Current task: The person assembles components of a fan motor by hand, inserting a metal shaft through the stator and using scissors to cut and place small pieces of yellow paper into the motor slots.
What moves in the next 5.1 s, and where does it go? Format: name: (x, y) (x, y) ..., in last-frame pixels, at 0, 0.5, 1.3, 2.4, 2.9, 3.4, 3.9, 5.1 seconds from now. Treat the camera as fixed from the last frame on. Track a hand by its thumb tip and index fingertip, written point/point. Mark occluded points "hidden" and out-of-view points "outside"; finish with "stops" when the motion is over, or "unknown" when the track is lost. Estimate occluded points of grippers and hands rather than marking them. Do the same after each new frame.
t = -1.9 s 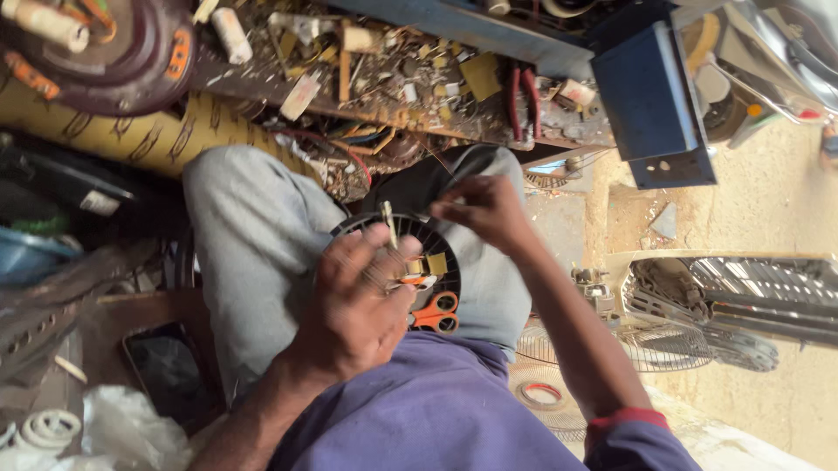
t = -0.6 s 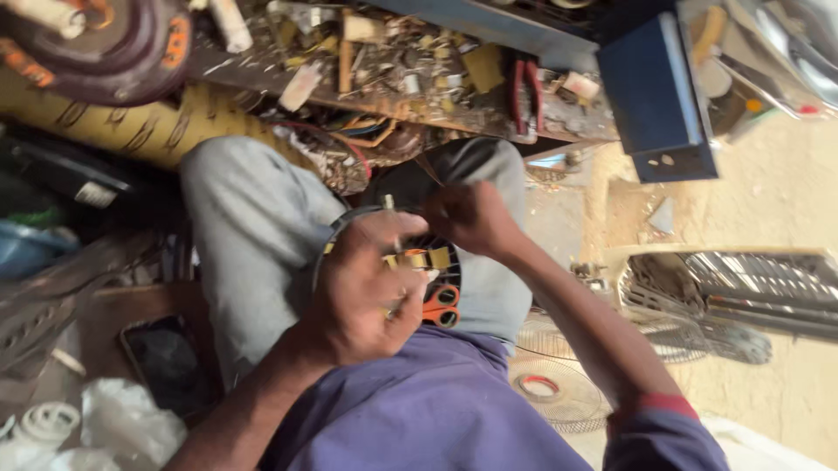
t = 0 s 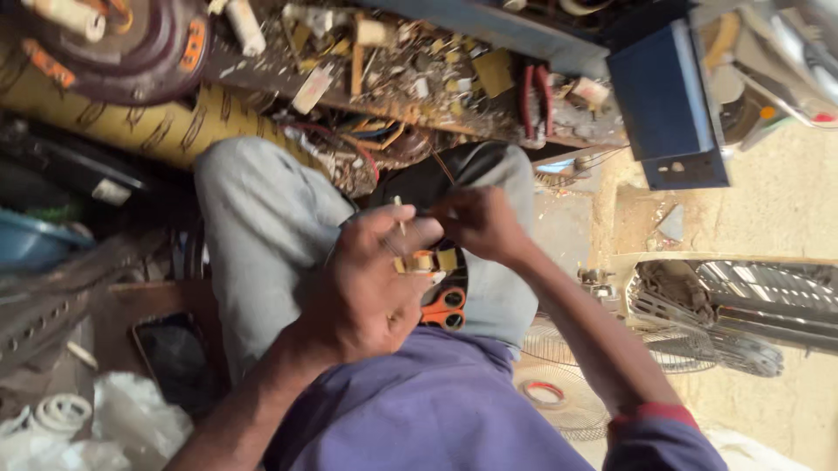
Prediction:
thin copper wire: (444, 170) (483, 185) hidden hidden (419, 218) hidden hidden hidden
left hand: (415, 281)/(416, 278) (418, 308)/(426, 290) (409, 226)/(412, 211) (420, 300)/(413, 288) (409, 238)/(406, 231) (412, 233)/(408, 233) (415, 297)/(422, 289) (416, 255)/(414, 233)
right hand: (438, 227)/(433, 220) (471, 267)/(480, 263) (422, 201)/(428, 195) (514, 262)/(514, 252) (415, 256)/(437, 233) (427, 199)/(423, 195) (434, 250)/(421, 230) (446, 222)/(444, 213)

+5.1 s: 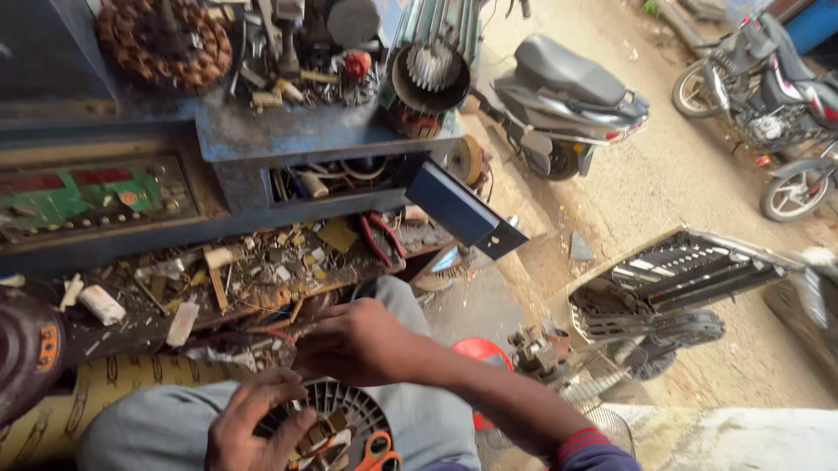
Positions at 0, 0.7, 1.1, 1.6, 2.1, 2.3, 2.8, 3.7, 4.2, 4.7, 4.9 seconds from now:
thin copper wire: hidden hidden (341, 429) (253, 375) (261, 375) (264, 375) (272, 375) (302, 338) (343, 422) (293, 427) (287, 405)
left hand: (310, 406)/(298, 388) (278, 452)/(273, 443) (276, 440)/(278, 422) (278, 411)/(277, 401) (283, 396)/(276, 391) (291, 433)/(285, 411) (285, 408)/(277, 400) (305, 461)/(296, 451) (298, 463)/(298, 448) (278, 419)/(277, 407) (293, 461)/(294, 437)
right hand: (310, 366)/(304, 360) (292, 343)/(292, 342) (379, 437)/(365, 433) (340, 455)/(333, 443) (307, 379)/(301, 372) (379, 461)/(357, 459) (322, 447)/(340, 432) (331, 380)/(324, 371) (372, 423)/(366, 417) (369, 462)/(346, 458) (345, 372)/(342, 365)

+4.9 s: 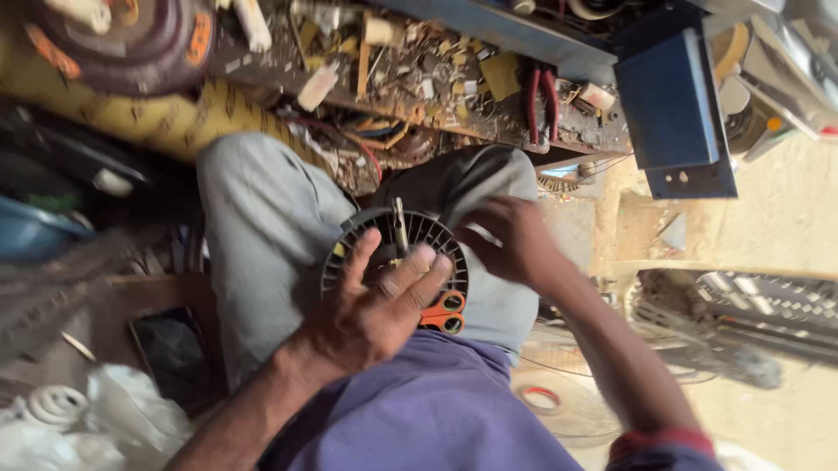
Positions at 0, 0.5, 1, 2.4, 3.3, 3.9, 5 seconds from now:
thin copper wire: (409, 234) (419, 180) (401, 190) hidden hidden hidden hidden
left hand: (421, 290)/(431, 270) (424, 268)/(414, 222) (389, 242)/(389, 236) (427, 293)/(437, 273) (419, 238)/(402, 214) (434, 228)/(410, 219) (414, 244)/(415, 236)
right hand: (462, 238)/(463, 230) (473, 301)/(466, 292) (435, 320)/(429, 311) (473, 243)/(476, 235) (416, 236)/(428, 229) (435, 220)/(442, 208) (428, 198)/(426, 193)

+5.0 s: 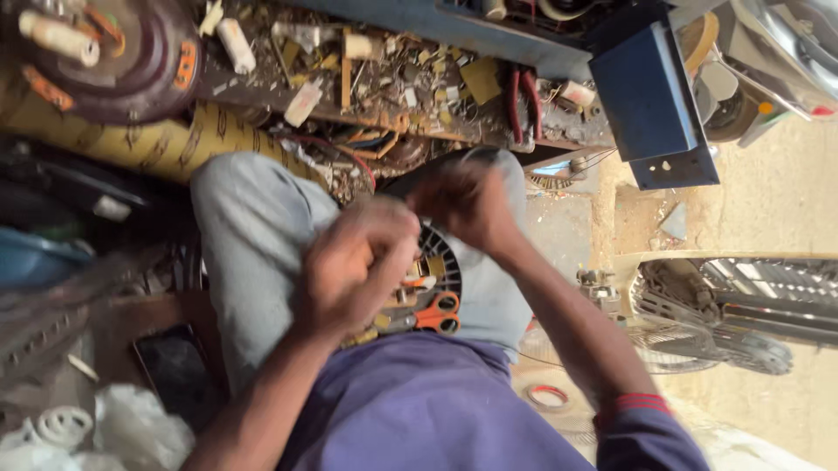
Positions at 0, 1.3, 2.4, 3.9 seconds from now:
thin copper wire: hidden (459, 178) (403, 265) hidden
left hand: (405, 247)/(406, 240) (413, 290)/(423, 271) (384, 248)/(387, 243) (407, 247)/(390, 235)
right hand: (420, 204)/(419, 199) (458, 253)/(461, 245) (433, 335)/(441, 334) (418, 273)/(403, 270)

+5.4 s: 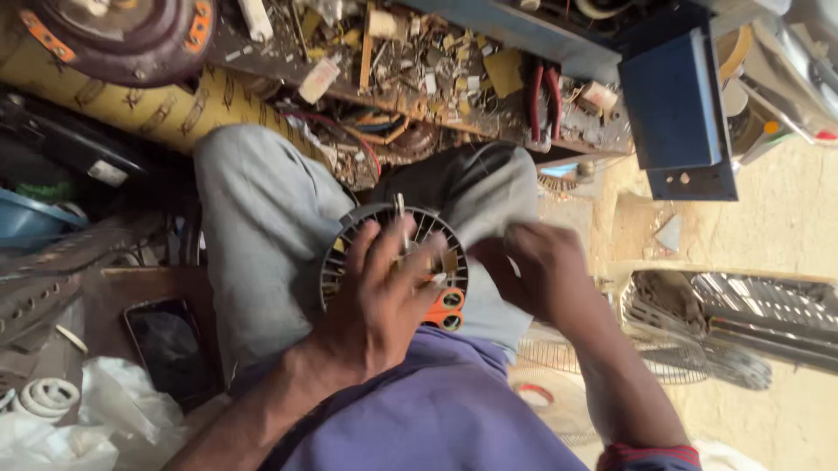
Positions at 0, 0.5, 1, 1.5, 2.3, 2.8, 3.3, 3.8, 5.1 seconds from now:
thin copper wire: (477, 177) (477, 163) (464, 171) (454, 178) (446, 168) (442, 161) (483, 183) (418, 196) (415, 308)
left hand: (418, 291)/(429, 284) (423, 266)/(425, 258) (404, 241)/(404, 232) (424, 293)/(417, 284) (423, 241)/(414, 229) (427, 287)/(429, 270) (427, 293)/(428, 272) (405, 260)/(410, 254) (396, 244)/(399, 237)
right hand: (476, 265)/(476, 261) (520, 297)/(524, 286) (444, 163)/(442, 161) (449, 227)/(451, 221) (433, 188)/(427, 183) (430, 215)/(429, 205) (475, 260)/(477, 257) (462, 342)/(442, 331) (455, 389)/(443, 380)

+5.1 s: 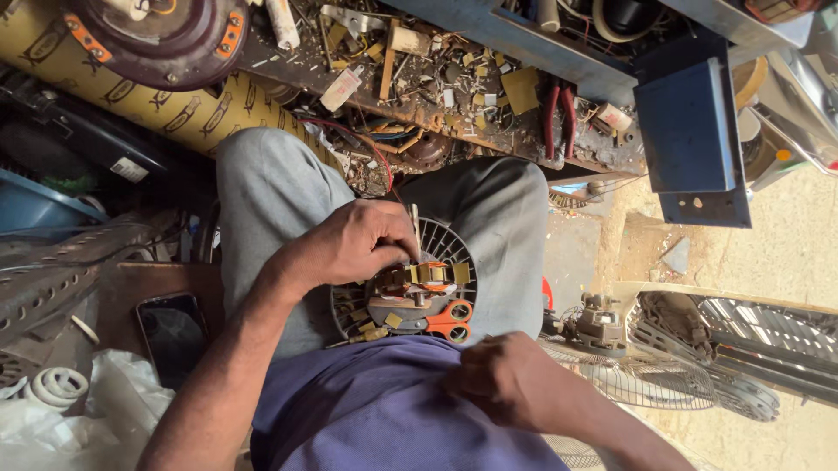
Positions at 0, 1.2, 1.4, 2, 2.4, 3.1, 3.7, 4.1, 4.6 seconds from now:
thin copper wire: (426, 314) (446, 253) (443, 250) (441, 213) (471, 182) (464, 180) (467, 185) (429, 261) (458, 210)
left hand: (409, 249)/(413, 243) (421, 280)/(426, 251) (419, 271)/(431, 246) (434, 232)/(416, 224) (448, 283)/(448, 269) (451, 282)/(457, 267) (448, 281)/(455, 271) (427, 250)/(428, 244) (451, 223)/(434, 211)
right hand: (461, 398)/(450, 388) (459, 264)/(437, 239) (463, 261)/(438, 243) (446, 239)/(447, 236) (459, 232)/(458, 224) (445, 224)/(444, 217) (456, 232)/(455, 225) (449, 319)/(457, 312) (477, 201)/(480, 197)

